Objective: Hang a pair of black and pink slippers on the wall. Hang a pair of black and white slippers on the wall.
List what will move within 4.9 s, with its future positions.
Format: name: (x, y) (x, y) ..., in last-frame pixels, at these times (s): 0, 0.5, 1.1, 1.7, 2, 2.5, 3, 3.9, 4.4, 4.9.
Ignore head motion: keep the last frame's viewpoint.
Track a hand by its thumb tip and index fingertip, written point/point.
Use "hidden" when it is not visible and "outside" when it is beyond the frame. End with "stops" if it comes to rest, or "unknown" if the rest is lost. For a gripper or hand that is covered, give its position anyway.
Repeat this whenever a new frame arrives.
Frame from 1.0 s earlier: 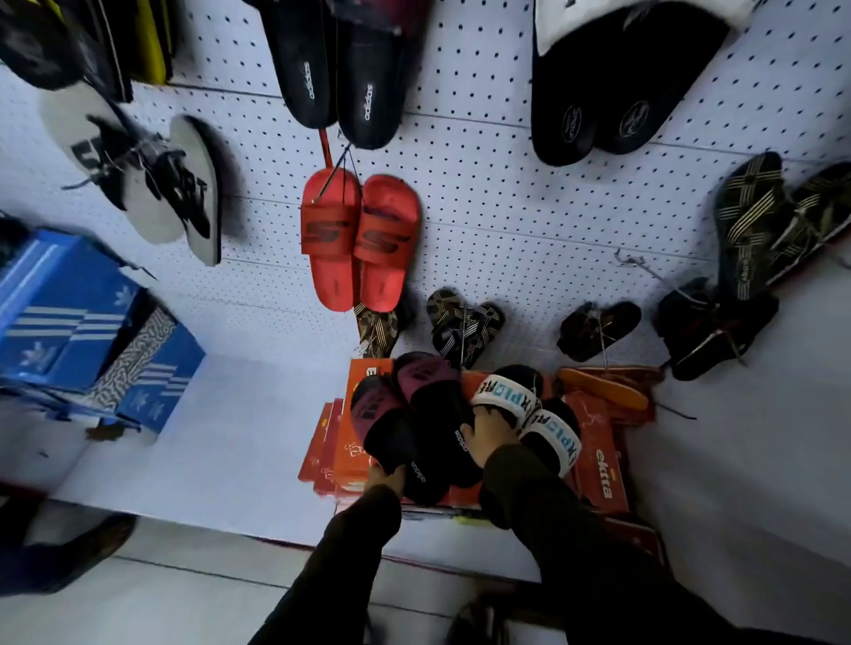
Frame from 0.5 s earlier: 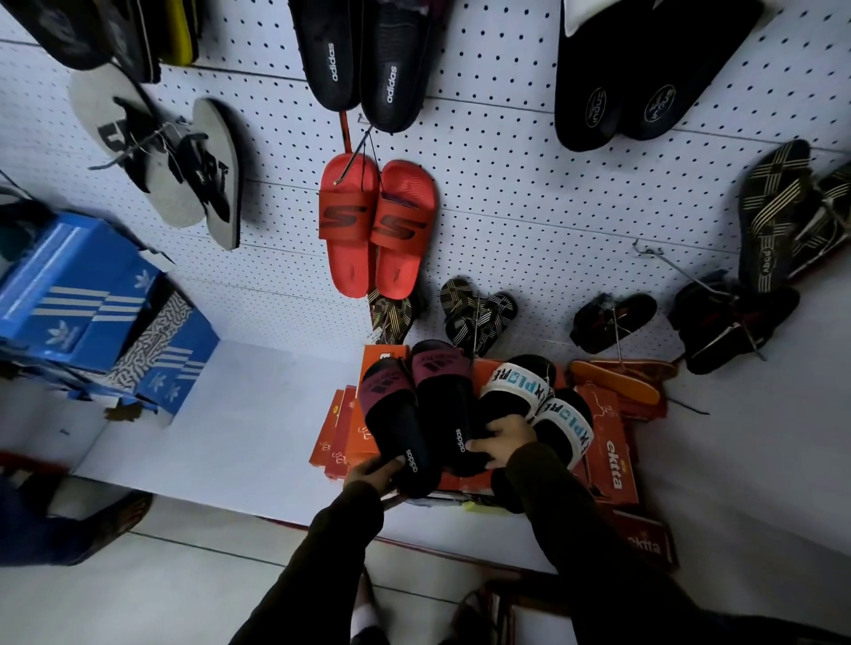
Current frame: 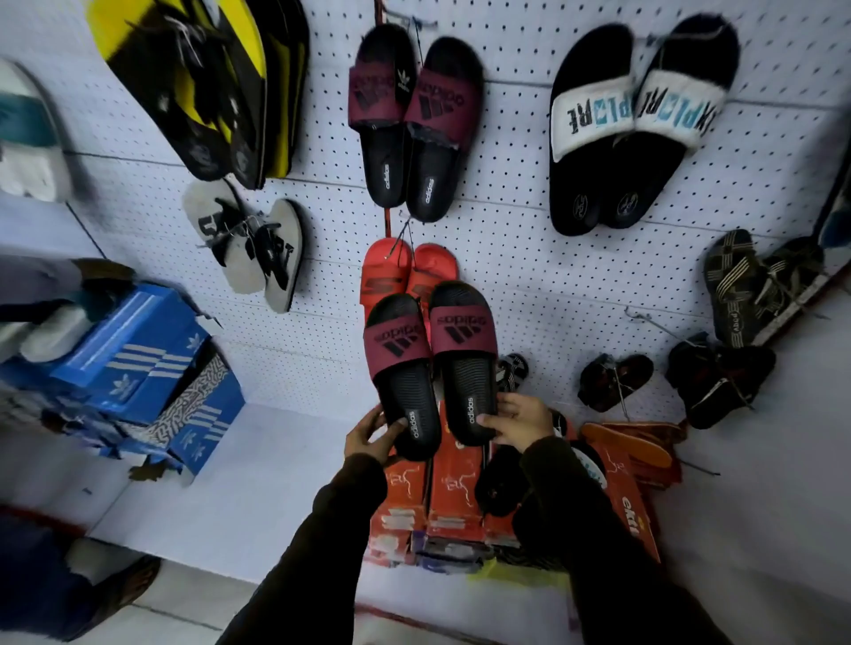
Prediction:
pair of black and pink Adidas slides: (431, 366) (428, 210) (392, 106) (399, 159) stops
pair of black and white Explore slides: (539, 465) (539, 465) (539, 465) (539, 465) (539, 465) (549, 466) (555, 466) (612, 301) (727, 132) (692, 146)
left hand: (406, 422)/(391, 405) (379, 278)/(363, 251) (333, 160)/(318, 139) (366, 234)/(353, 228) (417, 337)/(414, 333) (498, 463)/(485, 455) (506, 482)/(497, 484) (531, 352)/(518, 339) (577, 232)/(560, 218) (576, 224)/(563, 217)
right hand: (476, 425)/(488, 404) (463, 285)/(480, 264) (433, 184)/(455, 169) (443, 246)/(451, 238) (483, 337)/(487, 330) (552, 516)/(568, 517) (557, 538)/(561, 523) (617, 380)/(642, 349) (710, 251)/(747, 211) (682, 242)/(706, 207)

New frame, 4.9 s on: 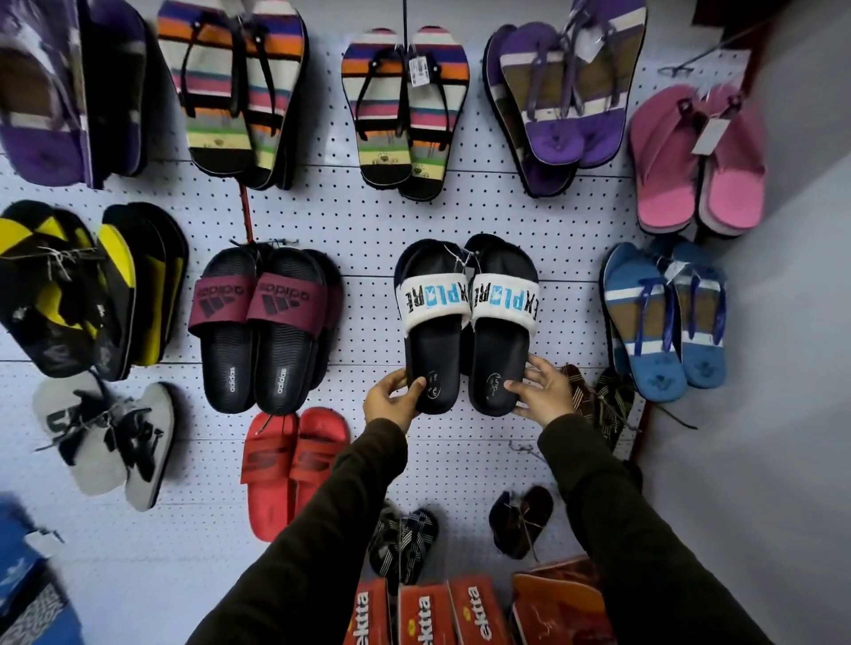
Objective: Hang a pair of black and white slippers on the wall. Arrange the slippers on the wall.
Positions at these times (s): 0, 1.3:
pair of black and white Explore slides: (467, 324) (428, 296)
left hand: (421, 380)/(412, 374) (390, 331)/(384, 294)
right hand: (506, 386)/(519, 355) (436, 318)/(459, 282)

